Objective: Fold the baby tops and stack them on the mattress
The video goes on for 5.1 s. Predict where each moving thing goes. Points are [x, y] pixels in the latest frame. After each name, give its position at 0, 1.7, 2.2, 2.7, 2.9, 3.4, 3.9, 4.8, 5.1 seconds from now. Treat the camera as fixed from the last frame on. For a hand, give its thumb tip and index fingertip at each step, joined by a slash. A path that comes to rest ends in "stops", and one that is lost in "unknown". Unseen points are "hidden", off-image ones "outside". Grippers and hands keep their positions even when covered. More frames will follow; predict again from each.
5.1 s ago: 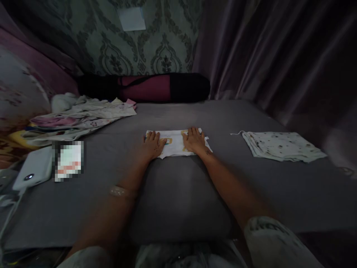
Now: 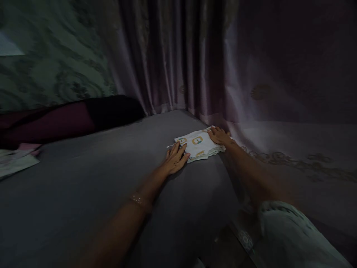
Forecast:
pale long-sleeved baby top with small dots: hidden outside outside outside outside [6, 165] [69, 175] [118, 165] [122, 166]
left hand: [187, 154]/[185, 145] outside outside outside outside outside [72, 172]/[76, 170] [82, 171]/[84, 163] [89, 175]/[95, 165]
right hand: [207, 130]/[210, 128] [88, 187]/[82, 183] [89, 185]/[91, 180] [89, 185]/[89, 181] [88, 185]/[89, 182] [90, 185]/[89, 182] [94, 169]/[89, 162] [127, 152]/[134, 155] [132, 154]/[138, 157]

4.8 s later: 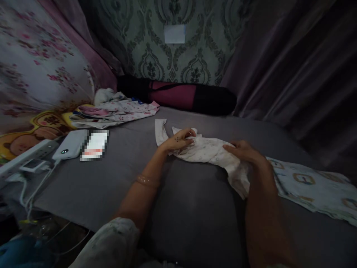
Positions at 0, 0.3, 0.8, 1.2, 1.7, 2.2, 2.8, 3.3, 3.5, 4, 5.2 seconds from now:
pale long-sleeved baby top with small dots: [208, 150] [208, 153] [207, 153] [199, 152] [201, 143] [203, 145] [202, 144] [199, 142] [197, 133] [193, 131] [203, 121]
left hand: [194, 142]/[195, 137] [192, 146]/[197, 142] [197, 142]/[198, 143] [200, 140]/[198, 145] [181, 132]/[184, 130] [184, 136]/[190, 129] [183, 130]/[184, 132] [177, 124]/[171, 127] [167, 115]/[165, 118] [157, 77]/[156, 80] [158, 77]/[163, 78]
right hand: [222, 145]/[226, 152] [222, 149]/[227, 155] [223, 149]/[223, 152] [203, 145]/[199, 139] [215, 135]/[216, 139] [215, 142]/[214, 144] [221, 143]/[219, 144] [221, 143]/[230, 149] [234, 138]/[233, 140] [265, 95]/[262, 98] [276, 88]/[267, 96]

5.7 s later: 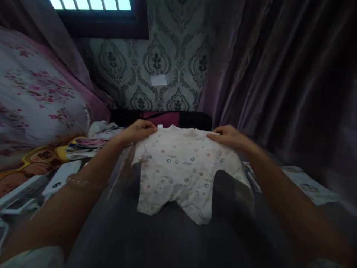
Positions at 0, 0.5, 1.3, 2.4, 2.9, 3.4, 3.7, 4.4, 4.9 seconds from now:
pale long-sleeved baby top with small dots: [178, 170] [179, 176] [179, 168] [180, 161] stops
left hand: [157, 129]/[156, 132] [165, 145]/[166, 147] [169, 142]/[168, 142] [198, 150]/[200, 148] [198, 149]/[199, 146] [202, 152]/[201, 147] [203, 152]/[201, 147] [203, 152]/[201, 147] [169, 157]/[170, 151]
right hand: [206, 135]/[210, 139] [197, 151]/[199, 152] [192, 143]/[193, 143] [220, 166]/[223, 170] [226, 155]/[226, 156] [233, 159]/[231, 155] [219, 151]/[218, 147] [219, 154]/[222, 151] [204, 148]/[206, 144]

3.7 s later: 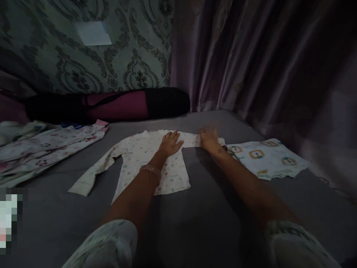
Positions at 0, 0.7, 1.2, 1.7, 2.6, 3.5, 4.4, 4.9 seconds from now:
left hand: [182, 142]/[180, 134] [183, 142]/[180, 134] [138, 160]/[139, 151] [91, 175]/[86, 171] unknown
right hand: [201, 137]/[199, 132] [202, 141]/[203, 135] [183, 137]/[185, 130] [154, 139]/[160, 131] [126, 137]/[138, 133] [150, 138]/[155, 131] [182, 147]/[181, 150] [181, 177]/[188, 180]

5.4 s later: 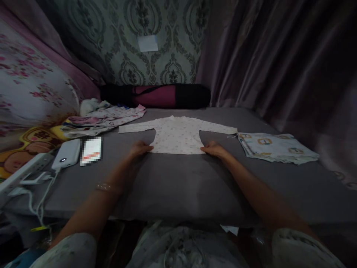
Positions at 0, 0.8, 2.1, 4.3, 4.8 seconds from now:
pale long-sleeved baby top with small dots: [177, 136] [180, 134] [180, 134] [185, 132] [188, 127]
right hand: [202, 148]/[206, 153] [181, 139]/[184, 133] [186, 121]/[188, 118] [225, 117]/[226, 117] [230, 107]/[230, 108]

